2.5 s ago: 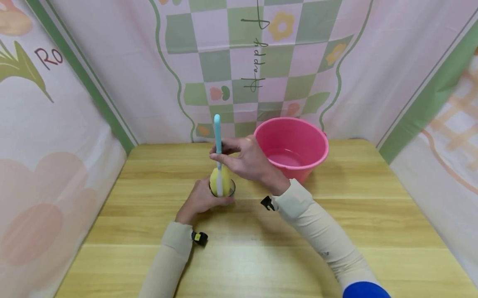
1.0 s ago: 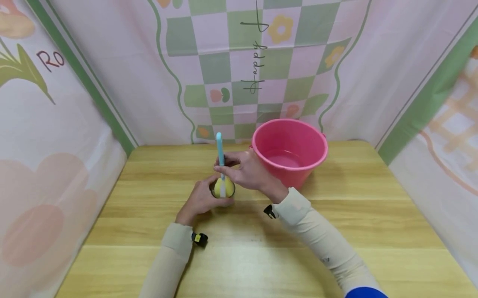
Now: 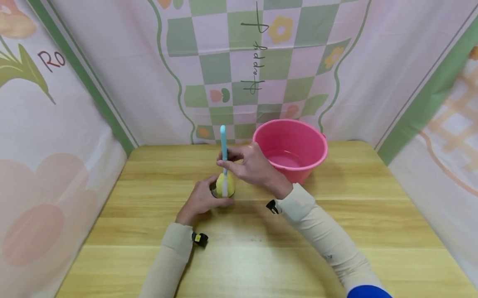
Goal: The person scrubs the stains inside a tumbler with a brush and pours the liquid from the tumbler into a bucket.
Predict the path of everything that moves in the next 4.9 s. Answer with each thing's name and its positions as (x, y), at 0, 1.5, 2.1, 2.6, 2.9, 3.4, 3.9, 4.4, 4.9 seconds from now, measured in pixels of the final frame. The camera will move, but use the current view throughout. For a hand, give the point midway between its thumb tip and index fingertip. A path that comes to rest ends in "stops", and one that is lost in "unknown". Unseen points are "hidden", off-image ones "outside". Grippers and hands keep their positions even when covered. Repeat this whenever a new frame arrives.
sponge brush with blue handle: (225, 163) (221, 165) (220, 162) (217, 164) (224, 160) (221, 157) (214, 171) (224, 165) (219, 158)
right hand: (228, 164) (225, 166) (222, 161) (220, 167) (225, 161) (223, 157) (216, 172) (226, 166) (220, 157)

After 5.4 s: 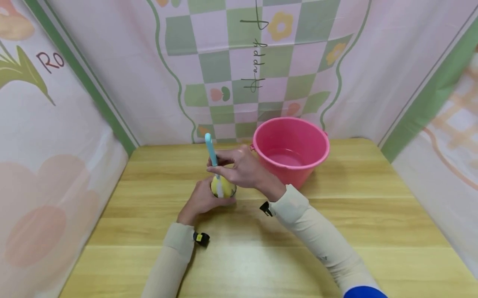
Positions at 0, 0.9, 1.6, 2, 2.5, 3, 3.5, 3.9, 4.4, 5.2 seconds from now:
sponge brush with blue handle: (216, 168) (222, 155) (220, 167) (230, 156) (216, 162) (221, 169) (228, 154) (216, 161) (224, 167) (218, 163)
right hand: (218, 170) (224, 155) (223, 169) (232, 156) (218, 162) (224, 172) (230, 154) (219, 162) (226, 170) (221, 163)

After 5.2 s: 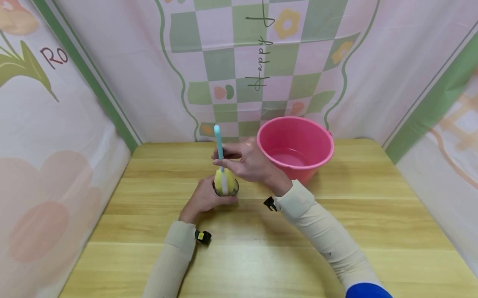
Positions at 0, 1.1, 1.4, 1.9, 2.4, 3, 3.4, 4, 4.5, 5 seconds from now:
sponge brush with blue handle: (221, 161) (236, 154) (241, 148) (242, 148) (246, 177) (253, 199) (250, 206) (250, 211) stops
right hand: (224, 162) (239, 154) (243, 148) (247, 153) (255, 181) (260, 204) (258, 215) (257, 220) (268, 195) (309, 139)

